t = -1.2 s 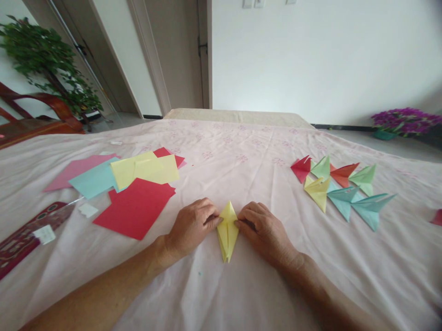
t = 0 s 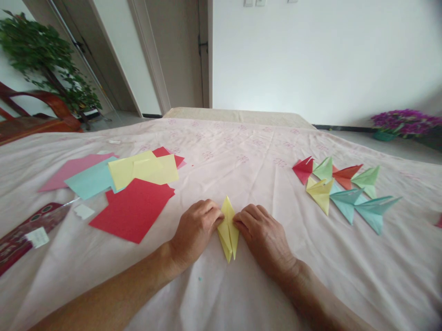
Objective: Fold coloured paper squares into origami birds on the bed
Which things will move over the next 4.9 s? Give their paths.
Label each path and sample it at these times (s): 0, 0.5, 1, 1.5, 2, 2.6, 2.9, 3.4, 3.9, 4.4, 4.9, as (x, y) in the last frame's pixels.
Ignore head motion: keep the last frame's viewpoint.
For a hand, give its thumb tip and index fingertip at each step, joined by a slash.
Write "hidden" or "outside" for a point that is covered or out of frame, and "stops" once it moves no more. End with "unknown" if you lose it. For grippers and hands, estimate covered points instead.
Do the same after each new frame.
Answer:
left hand: (220, 217)/(222, 221) (222, 228)/(230, 213) (226, 241)/(229, 209) (220, 239)/(235, 219) (222, 243)/(239, 227) (228, 246)/(244, 230) (228, 246)/(242, 230) (227, 282)/(241, 238) (234, 330)/(249, 273) (220, 249)/(236, 234) (217, 239)/(230, 235)
right hand: (236, 222)/(236, 227) (234, 227)/(231, 221) (238, 231)/(224, 218) (233, 231)/(227, 233) (243, 218)/(232, 206) (241, 223)/(225, 212) (242, 216)/(226, 203) (236, 219)/(222, 206) (240, 215)/(221, 205) (238, 216)/(222, 206) (242, 215)/(227, 208)

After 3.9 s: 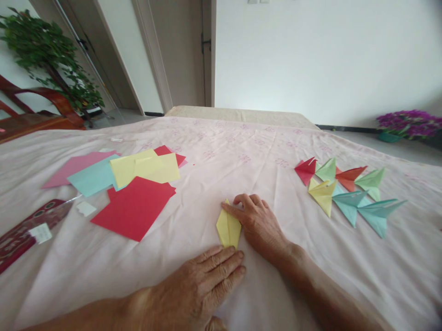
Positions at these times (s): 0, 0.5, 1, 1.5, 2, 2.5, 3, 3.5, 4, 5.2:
yellow half-folded origami bird: (229, 229) (233, 232) (231, 233) (235, 233) (235, 201) (230, 224) stops
left hand: (234, 330)/(249, 274) (221, 249)/(237, 234) (218, 239)/(231, 235) (222, 237)/(235, 233) (222, 207)/(225, 206) (223, 214)/(223, 206) (219, 224)/(220, 210) (219, 222)/(217, 217) (217, 219)/(221, 222) (219, 226)/(229, 221)
right hand: (241, 215)/(222, 205) (239, 216)/(223, 205) (243, 215)/(228, 208) (245, 216)/(232, 217) (260, 220)/(244, 197) (247, 216)/(238, 206) (241, 223)/(236, 205) (242, 222)/(240, 214) (238, 222)/(237, 225) (242, 228)/(233, 235)

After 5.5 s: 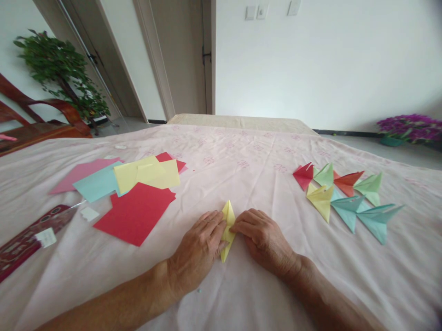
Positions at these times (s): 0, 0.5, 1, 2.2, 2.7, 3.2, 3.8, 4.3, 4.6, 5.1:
yellow half-folded origami bird: (228, 230) (229, 231) (231, 230) (225, 228) (226, 234) (227, 225) (234, 252) (242, 264) (236, 263) (225, 250)
left hand: (221, 236)/(229, 223) (221, 238)/(231, 221) (230, 252)/(237, 224) (222, 317)/(240, 262) (226, 226)/(217, 217) (225, 228)/(218, 230) (222, 253)/(219, 255) (209, 247)/(198, 232) (224, 254)/(228, 256) (223, 254)/(220, 252)
right hand: (243, 233)/(231, 237) (239, 226)/(228, 228) (241, 219)/(226, 212) (240, 219)/(224, 207) (237, 221)/(223, 210) (247, 230)/(244, 203) (243, 255)/(241, 239) (247, 266)/(245, 270) (254, 267)/(240, 272) (249, 272)/(245, 268)

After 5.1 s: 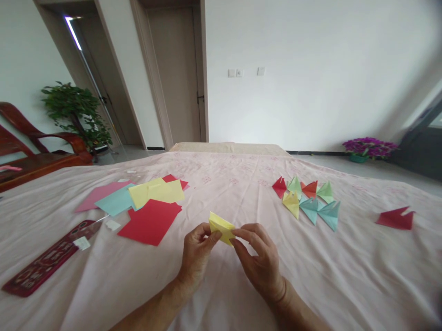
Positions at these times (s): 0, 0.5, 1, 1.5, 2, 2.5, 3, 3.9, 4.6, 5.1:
yellow half-folded origami bird: (222, 229) (224, 233) (229, 229) (234, 230) (233, 230) (232, 231) (234, 230) (228, 234) stops
left hand: (221, 232)/(220, 235) (228, 239)/(223, 238) (222, 237)/(230, 243) (225, 239)/(231, 233) (230, 241)/(229, 234) (225, 235)/(230, 234) (227, 239)/(230, 231) (225, 237)/(222, 237) (222, 235)/(220, 238) (219, 234)/(218, 236)
right hand: (237, 239)/(234, 233) (236, 241)/(235, 241) (237, 233)/(236, 237) (235, 232)/(234, 238) (234, 232)/(234, 237) (235, 231)/(234, 237) (235, 231)/(235, 237) (232, 235)/(229, 239) (231, 238)/(229, 243) (230, 237)/(230, 239)

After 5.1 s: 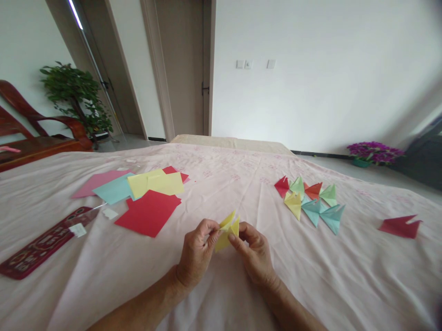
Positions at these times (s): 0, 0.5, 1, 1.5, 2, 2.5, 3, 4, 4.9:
yellow half-folded origami bird: (227, 233) (230, 240) (231, 242) (231, 247) (232, 248) (231, 250) (230, 253) (223, 239) (229, 248)
left hand: (219, 230)/(218, 233) (225, 234)/(222, 238) (228, 236)/(226, 230) (231, 234)/(232, 242) (229, 233)/(231, 240) (234, 233)/(233, 241) (231, 233)/(231, 242) (226, 230)/(223, 229) (236, 235)/(230, 242)
right hand: (231, 234)/(231, 237) (235, 230)/(235, 238) (237, 230)/(241, 240) (239, 228)/(238, 234) (241, 228)/(240, 231) (239, 228)/(238, 233) (239, 226)/(238, 231) (231, 234)/(231, 236) (237, 230)/(235, 237)

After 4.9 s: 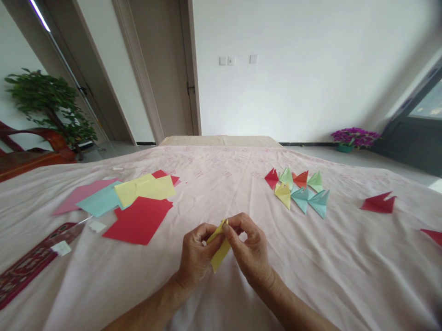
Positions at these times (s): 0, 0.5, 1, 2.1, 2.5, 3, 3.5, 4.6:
left hand: (226, 232)/(222, 239) (227, 233)/(222, 241) (226, 232)/(224, 238) (221, 226)/(222, 239) (219, 232)/(215, 231) (220, 233)/(216, 232) (219, 231)/(219, 236) (219, 239)/(219, 243)
right hand: (226, 226)/(225, 233) (228, 225)/(228, 233) (228, 224)/(224, 219) (225, 232)/(222, 227) (225, 231)/(224, 228) (224, 233)/(225, 230) stops

